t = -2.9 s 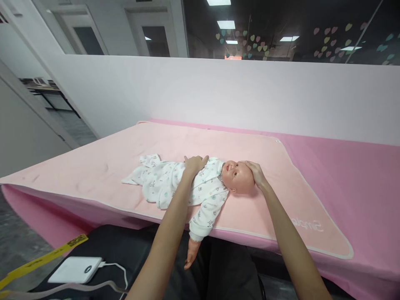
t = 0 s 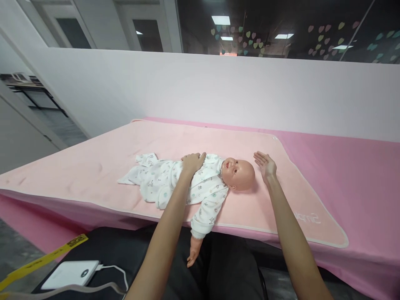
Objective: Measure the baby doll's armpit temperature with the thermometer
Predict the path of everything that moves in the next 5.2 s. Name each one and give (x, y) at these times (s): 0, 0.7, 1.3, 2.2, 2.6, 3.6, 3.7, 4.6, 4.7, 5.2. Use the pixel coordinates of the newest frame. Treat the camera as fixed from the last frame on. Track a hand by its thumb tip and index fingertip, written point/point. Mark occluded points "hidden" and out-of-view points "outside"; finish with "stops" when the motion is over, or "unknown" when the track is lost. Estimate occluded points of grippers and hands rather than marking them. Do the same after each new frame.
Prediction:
right hand: (267, 151)/(256, 152) (252, 154)/(246, 159) (255, 154)/(246, 157) (261, 151)/(248, 156) (246, 159)/(240, 161) (245, 158)/(242, 160) (247, 157)/(244, 158) (253, 154)/(246, 157) (250, 155)/(244, 158) (253, 154)/(246, 156)

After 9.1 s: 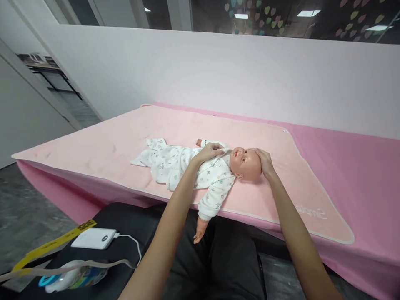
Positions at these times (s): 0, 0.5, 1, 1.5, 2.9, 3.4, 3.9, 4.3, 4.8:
glass thermometer with blue end: hidden hidden hidden (225, 144) (244, 166) (256, 193) stops
left hand: (226, 154)/(224, 154) (216, 142)/(217, 141) (214, 142)/(216, 141) (212, 146)/(216, 141) (216, 151)/(221, 151) (218, 152)/(220, 152) (209, 145)/(209, 146) (220, 158)/(221, 156) (220, 160)/(220, 160)
right hand: (254, 148)/(248, 152) (256, 150)/(252, 151) (224, 149)/(221, 152) (238, 139)/(237, 146) (264, 163)/(259, 163) (261, 187)/(256, 183) (218, 166)/(212, 159) (222, 163)/(218, 159) (221, 161)/(218, 158)

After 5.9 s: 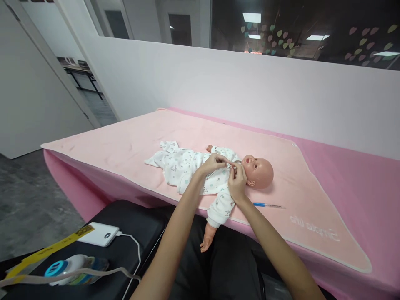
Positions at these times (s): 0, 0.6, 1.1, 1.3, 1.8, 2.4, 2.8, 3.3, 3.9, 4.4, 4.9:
white patterned baby onesie: (210, 178) (210, 177) (210, 177) (210, 177) (210, 178) (210, 177) (206, 173) (204, 172) stops
left hand: (227, 166)/(231, 165) (229, 166)/(229, 166) (228, 166)/(227, 162) (228, 166)/(227, 162) (227, 167)/(226, 162) (227, 166)/(228, 163) (218, 170)/(223, 164) (210, 173)/(215, 168) (208, 170)/(214, 166) (213, 171)/(214, 167) (213, 171)/(214, 167)
right hand: (233, 168)/(229, 165) (233, 168)/(230, 166) (232, 169)/(227, 165) (228, 169)/(227, 166) (228, 169)/(228, 167) (231, 168)/(229, 163) (222, 171)/(217, 172) (218, 171)/(212, 169) (217, 170)/(216, 169) stops

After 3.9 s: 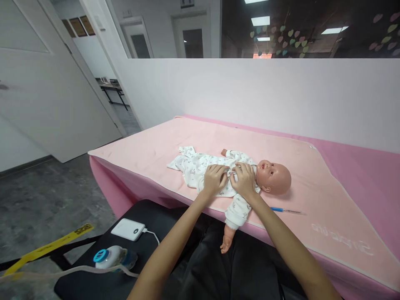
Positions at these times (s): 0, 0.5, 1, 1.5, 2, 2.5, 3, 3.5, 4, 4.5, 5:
left hand: (225, 173)/(230, 170) (229, 174)/(230, 171) (229, 174)/(230, 171) (227, 174)/(230, 172) (226, 173)/(228, 174) (229, 173)/(231, 172) (218, 178)/(220, 169) (211, 171)/(215, 170) (211, 173)/(218, 174) (215, 175)/(219, 172) (217, 176)/(220, 173)
right hand: (233, 173)/(232, 172) (233, 171)/(231, 172) (233, 171)/(231, 172) (233, 172)/(231, 172) (232, 172)/(231, 173) (236, 171)/(232, 171) (234, 174)/(228, 174) (219, 177)/(218, 176) (221, 173)/(220, 174) stops

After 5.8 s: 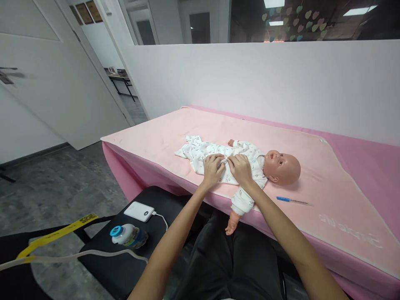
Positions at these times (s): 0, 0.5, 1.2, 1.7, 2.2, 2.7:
left hand: (223, 163)/(226, 161) (223, 162)/(225, 163) (223, 163)/(225, 163) (222, 162)/(221, 168) (213, 156)/(214, 157) (211, 148)/(210, 149)

